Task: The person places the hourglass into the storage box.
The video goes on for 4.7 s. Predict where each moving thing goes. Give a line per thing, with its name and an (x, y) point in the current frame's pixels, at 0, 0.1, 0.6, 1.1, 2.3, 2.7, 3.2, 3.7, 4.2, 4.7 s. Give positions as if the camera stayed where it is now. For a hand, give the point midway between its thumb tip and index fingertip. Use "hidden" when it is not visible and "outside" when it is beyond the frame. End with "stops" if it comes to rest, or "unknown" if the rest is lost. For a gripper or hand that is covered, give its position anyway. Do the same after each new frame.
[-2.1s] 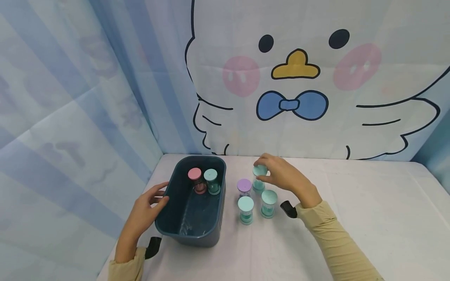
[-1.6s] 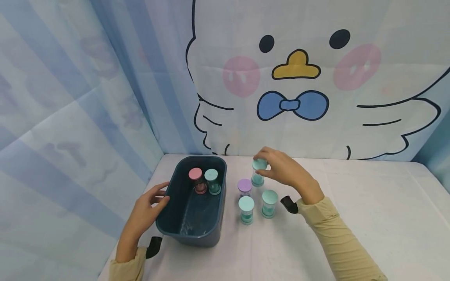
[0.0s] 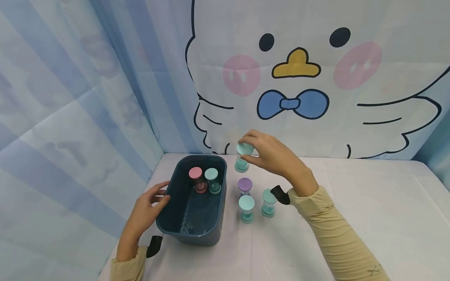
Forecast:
mint green hourglass: (243, 158) (241, 157) (233, 157) (224, 158) (212, 175) (212, 181) (211, 186) (211, 193) (212, 195) (212, 197)
right hand: (242, 153) (240, 152) (232, 151) (222, 152) (210, 169) (210, 174) (207, 180) (207, 187) (207, 190) (208, 192)

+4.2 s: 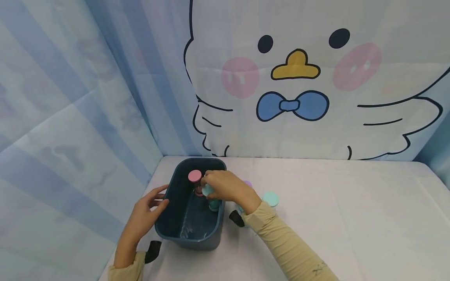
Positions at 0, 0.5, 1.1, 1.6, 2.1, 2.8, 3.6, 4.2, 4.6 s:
right hand: (207, 193) (208, 195) (208, 193) (212, 184) (222, 181) (237, 183) (242, 189) (241, 187) (241, 181)

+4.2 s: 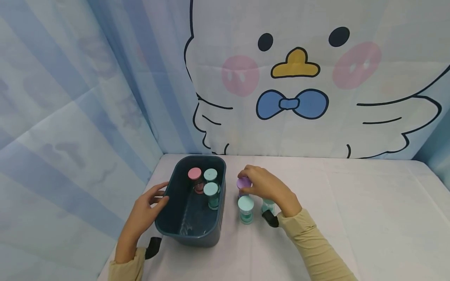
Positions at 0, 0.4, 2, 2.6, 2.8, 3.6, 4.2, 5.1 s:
purple hourglass: (243, 187) (242, 185) (235, 167) (231, 164) (230, 163) (214, 163) (203, 167) (195, 175)
right hand: (241, 185) (240, 179) (234, 162) (228, 158) (227, 157) (213, 156) (201, 161) (189, 169)

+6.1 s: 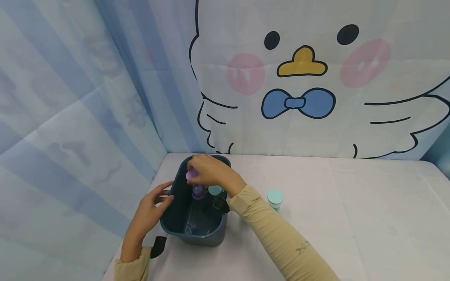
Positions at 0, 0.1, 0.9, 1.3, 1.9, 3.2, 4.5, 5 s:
purple hourglass: (196, 185) (197, 186) (198, 193) stops
right hand: (190, 177) (191, 178) (194, 185) (195, 188) (193, 187) (202, 181) (230, 186) (241, 192)

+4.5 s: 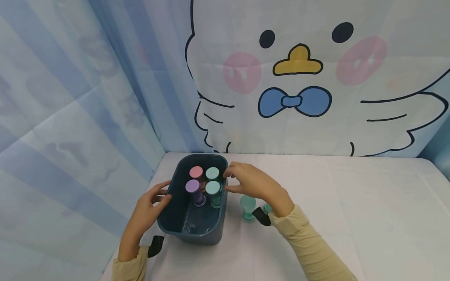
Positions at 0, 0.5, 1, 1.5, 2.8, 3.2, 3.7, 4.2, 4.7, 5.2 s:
mint green hourglass: (248, 208) (248, 208) (248, 208) (249, 209) (249, 195) (248, 186) (245, 179) (240, 177) (233, 174) (226, 173)
right hand: (227, 185) (238, 191) (241, 196) (242, 200) (244, 189) (243, 179) (240, 172) (235, 169) (229, 167) (222, 167)

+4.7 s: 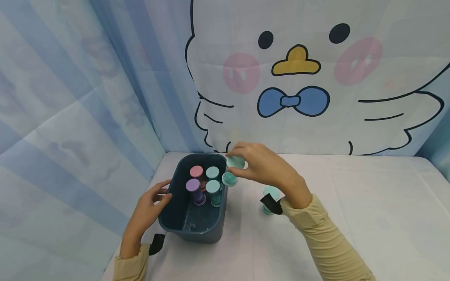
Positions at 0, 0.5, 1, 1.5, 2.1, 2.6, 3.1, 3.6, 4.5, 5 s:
mint green hourglass: (233, 171) (225, 170) (220, 173) (216, 179) (213, 189) (212, 196) (211, 201) (210, 206) (208, 212) (209, 213)
right hand: (229, 165) (221, 166) (216, 168) (211, 173) (208, 182) (206, 189) (205, 195) (203, 200) (201, 209) (203, 209)

